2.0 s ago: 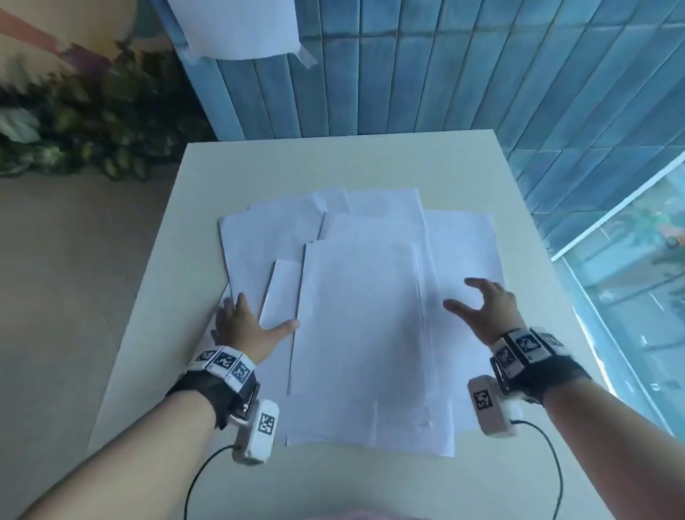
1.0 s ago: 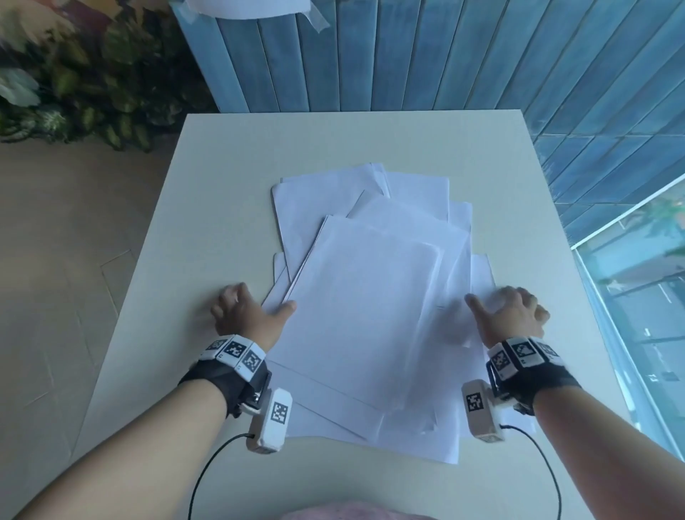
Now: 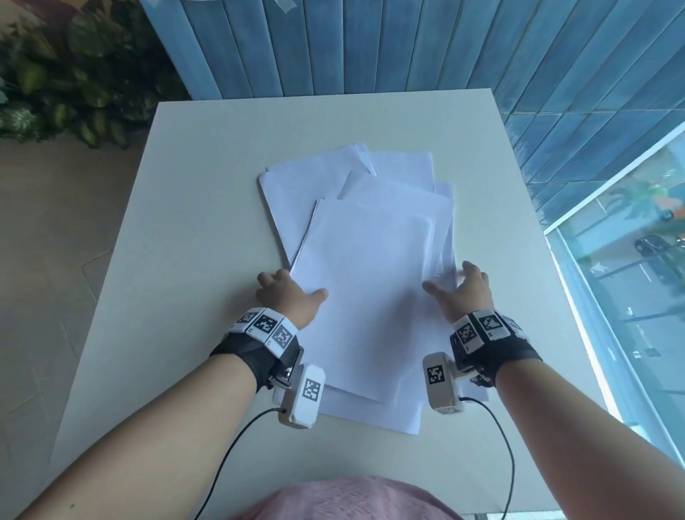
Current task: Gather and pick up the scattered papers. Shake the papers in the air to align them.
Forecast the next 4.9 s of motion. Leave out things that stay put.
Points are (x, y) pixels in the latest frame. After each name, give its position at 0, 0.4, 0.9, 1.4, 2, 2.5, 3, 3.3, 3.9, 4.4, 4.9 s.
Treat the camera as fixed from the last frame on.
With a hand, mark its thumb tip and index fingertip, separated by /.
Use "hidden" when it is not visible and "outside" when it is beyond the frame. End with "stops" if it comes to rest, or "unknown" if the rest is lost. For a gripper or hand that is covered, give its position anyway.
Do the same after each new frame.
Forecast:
stack of white paper sheets: (366, 285) (379, 296) (382, 296) (383, 291) (377, 287) (367, 292) (348, 270) (339, 198) (324, 58) (339, 66) (357, 86)
left hand: (324, 290)/(284, 277) (333, 305)/(291, 284) (343, 305)/(299, 295) (352, 300)/(301, 299) (332, 297)/(317, 287) (330, 293)/(304, 287) (304, 284)/(294, 260) (288, 261)/(287, 257) (266, 204)/(201, 210) (268, 185)/(261, 161) (277, 194)/(256, 164)
right hand: (426, 282)/(464, 262) (425, 297)/(445, 293) (419, 294)/(444, 282) (419, 294)/(447, 271) (418, 304)/(419, 287) (397, 288)/(415, 288) (384, 290)/(391, 277) (384, 258)/(391, 249) (389, 211)/(400, 191) (394, 194)/(408, 172) (390, 198)/(409, 168)

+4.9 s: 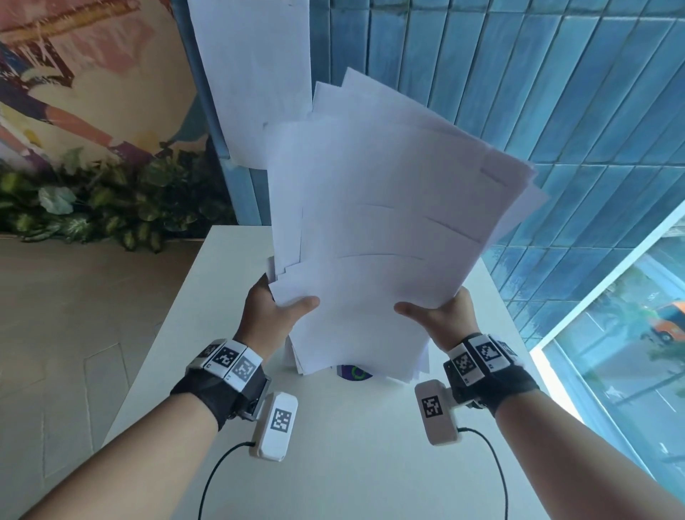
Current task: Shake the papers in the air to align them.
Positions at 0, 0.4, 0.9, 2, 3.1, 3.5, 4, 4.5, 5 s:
stack of white paper sheets: (375, 236) (367, 309) (366, 270) (358, 285) (339, 303) (342, 313) (358, 315) (351, 316) (359, 289)
left hand: (314, 301)/(301, 279) (311, 319)/(285, 279) (314, 270)/(307, 257) (312, 283)/(283, 257) (318, 313)/(312, 292) (322, 315)/(316, 294) (322, 310)/(325, 297) (331, 305)/(330, 282) (288, 314)/(270, 323)
right hand: (397, 307)/(409, 287) (402, 318)/(415, 303) (403, 281)/(420, 278) (396, 284)/(415, 257) (348, 255)/(352, 205) (357, 301)/(359, 254) (302, 329)/(289, 266) (347, 286)/(337, 268) (397, 256)/(400, 248)

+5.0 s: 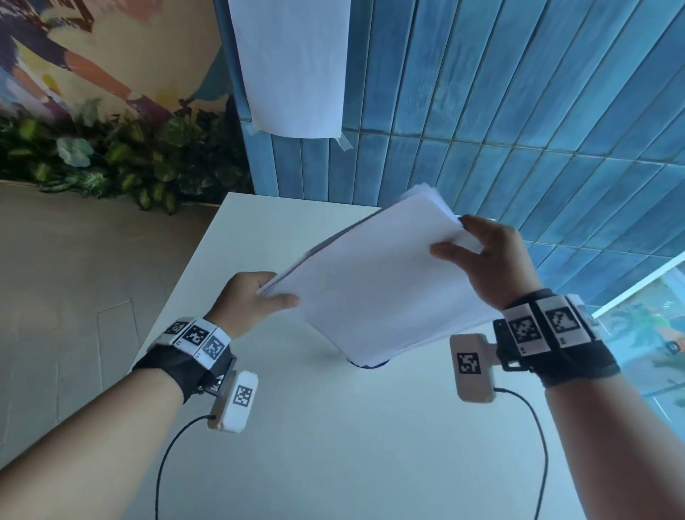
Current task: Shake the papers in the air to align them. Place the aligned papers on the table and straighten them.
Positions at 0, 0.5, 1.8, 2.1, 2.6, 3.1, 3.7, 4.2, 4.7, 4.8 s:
stack of white paper sheets: (383, 279) (376, 292) (365, 321) (370, 320) (366, 303) (356, 325) (355, 334) (363, 321) (353, 312) (353, 308)
left hand: (303, 296)/(284, 304) (311, 265)/(299, 260) (318, 313)/(310, 303) (318, 310)/(315, 296) (316, 296)/(309, 284) (312, 315)/(303, 304) (312, 325)/(305, 318) (314, 334)/(310, 315) (326, 287)/(330, 274) (329, 284)/(331, 272)
right hand: (430, 247)/(435, 239) (437, 305)/(451, 315) (399, 303)/(409, 251) (350, 313)/(344, 277) (410, 286)/(413, 285) (403, 307)/(395, 298) (403, 309)/(394, 308) (405, 287)/(396, 279) (388, 280)/(399, 283) (390, 271)/(411, 280)

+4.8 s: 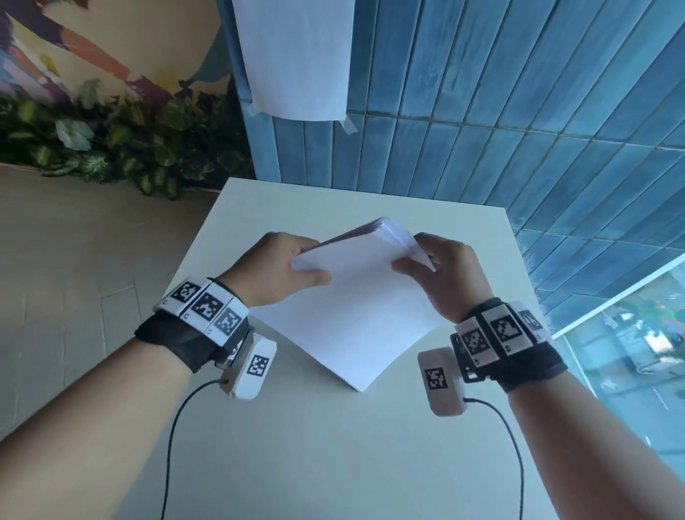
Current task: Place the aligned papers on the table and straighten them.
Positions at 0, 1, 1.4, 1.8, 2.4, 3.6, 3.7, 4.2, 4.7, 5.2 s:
stack of white paper sheets: (355, 300) (366, 291) (367, 286) (369, 287) (366, 289) (351, 301) (345, 312) (377, 309) (372, 275) (369, 298)
left hand: (331, 275)/(333, 262) (325, 277)/(303, 237) (332, 255)/(309, 231) (310, 212)/(313, 232) (308, 206)/(313, 228) (322, 276)/(321, 273) (331, 277)/(326, 278) (303, 287)/(295, 284) (305, 250)/(307, 240) (311, 292)/(293, 274)
right hand: (395, 262)/(418, 272) (413, 282)/(432, 265) (422, 265)/(447, 246) (448, 232)/(442, 241) (406, 289)/(440, 250) (413, 284)/(455, 259) (406, 277)/(451, 234) (429, 291)/(431, 282) (431, 288)/(436, 290) (416, 314)/(427, 303)

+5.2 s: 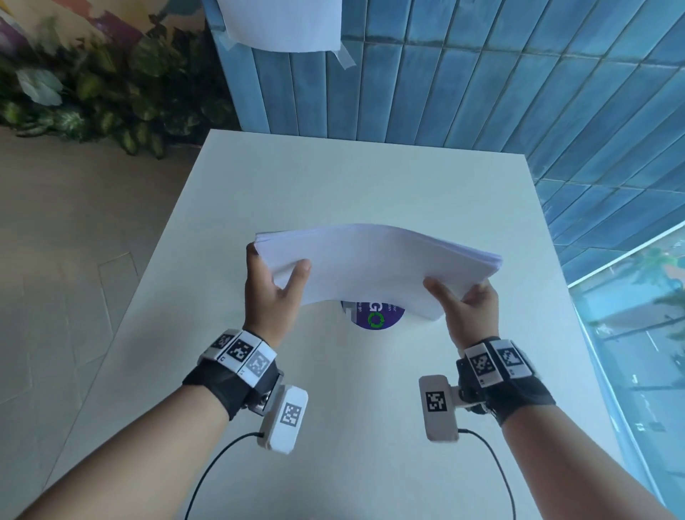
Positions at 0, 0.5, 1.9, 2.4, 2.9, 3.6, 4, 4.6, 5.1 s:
stack of white paper sheets: (372, 266) (373, 263) (378, 256) (372, 293) (369, 325) (368, 315) stops
left hand: (305, 262)/(284, 242) (305, 267)/(288, 246) (299, 279)/(294, 268) (303, 309)/(300, 298) (307, 337)/(286, 317) (310, 396)/(293, 309) (293, 380)/(279, 333) (296, 384)/(288, 341) (296, 383)/(296, 343)
right hand: (427, 282)/(440, 269) (428, 282)/(440, 272) (423, 297)/(434, 299) (428, 323)/(436, 312) (420, 350)/(445, 327) (409, 388)/(452, 310) (434, 395)/(446, 348) (431, 396)/(450, 342) (437, 390)/(443, 356)

